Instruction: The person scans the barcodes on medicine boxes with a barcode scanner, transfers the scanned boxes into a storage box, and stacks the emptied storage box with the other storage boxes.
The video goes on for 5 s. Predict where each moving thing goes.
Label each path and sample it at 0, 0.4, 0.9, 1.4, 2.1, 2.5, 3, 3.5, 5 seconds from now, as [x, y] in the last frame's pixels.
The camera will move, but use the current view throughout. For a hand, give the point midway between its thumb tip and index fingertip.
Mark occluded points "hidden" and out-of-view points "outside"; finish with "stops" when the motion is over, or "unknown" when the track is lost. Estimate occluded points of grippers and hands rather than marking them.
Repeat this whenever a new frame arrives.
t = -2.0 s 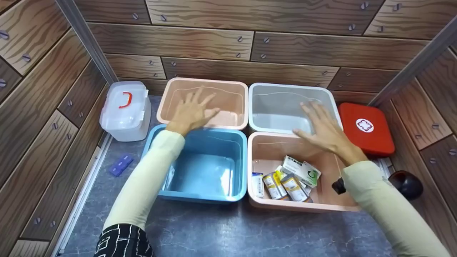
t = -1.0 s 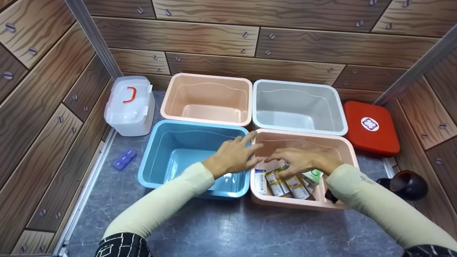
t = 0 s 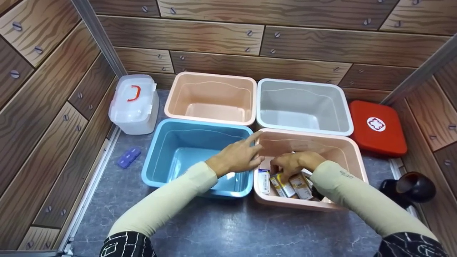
medicine bottle with gray cap and yellow-white label: [281, 185] [282, 185] [286, 167] [299, 156] [318, 139] [339, 133] [389, 143] [382, 170] [380, 179]
right hand: [282, 181] [279, 183] [293, 167] unknown

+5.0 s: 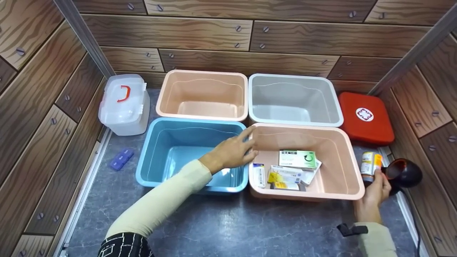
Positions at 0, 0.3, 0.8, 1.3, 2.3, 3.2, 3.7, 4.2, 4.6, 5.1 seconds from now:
medicine bottle with gray cap and yellow-white label: [371, 166] [382, 148] [361, 102] [309, 92] [302, 104] stops
yellow and white medicine box: [285, 176] [285, 176] [285, 176] [285, 176] [285, 176] [285, 176] [283, 170] [292, 145] [308, 139] [337, 133]
right hand: [381, 171] [389, 151] [367, 104] [316, 93] [312, 95] [279, 172] [282, 170] [296, 149] [314, 139] [343, 130]

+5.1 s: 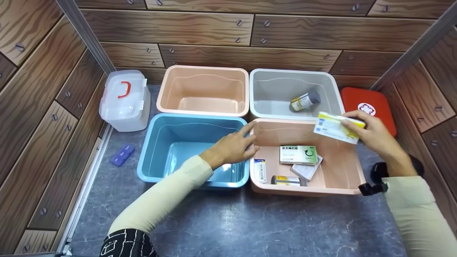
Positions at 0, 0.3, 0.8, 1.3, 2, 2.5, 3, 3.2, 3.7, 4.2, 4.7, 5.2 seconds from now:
yellow and white medicine box: [338, 128] [360, 129] [370, 143] [363, 151] [385, 117] [324, 81] [255, 80] [239, 88] [214, 105] stops
right hand: [345, 126] [367, 123] [381, 141] [369, 152] [396, 119] [338, 80] [270, 80] [253, 86] [239, 99] [271, 126] [265, 161] [264, 171]

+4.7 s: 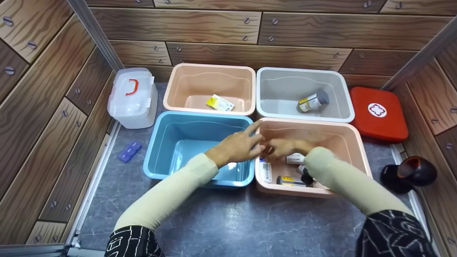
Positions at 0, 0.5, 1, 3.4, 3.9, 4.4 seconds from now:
blue and white medicine box: [266, 171] [268, 174] [280, 150] hidden hidden hidden
right hand: [270, 160] [269, 171] [290, 151] unknown

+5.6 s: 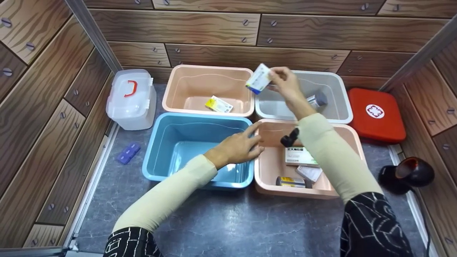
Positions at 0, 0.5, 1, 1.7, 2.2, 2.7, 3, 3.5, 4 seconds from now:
blue and white medicine box: [259, 79] [233, 95] [231, 105] hidden hidden hidden hidden hidden hidden
green and white medicine box: [301, 156] [301, 156] [301, 156] [301, 156] [301, 156] [303, 157] [306, 166] [298, 146] [303, 138]
right hand: [275, 79] [245, 93] [240, 107] [246, 108] [286, 140] [298, 158] [298, 163] [297, 148] [314, 137]

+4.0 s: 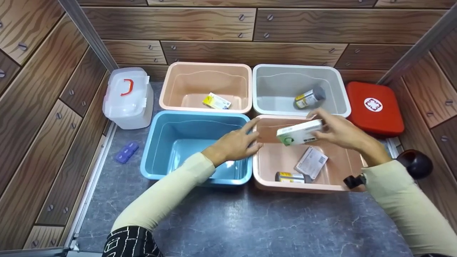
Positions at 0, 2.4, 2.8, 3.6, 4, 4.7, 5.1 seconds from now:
green and white medicine box: [301, 133] hidden hidden [271, 67] [236, 80] [197, 97] [197, 97]

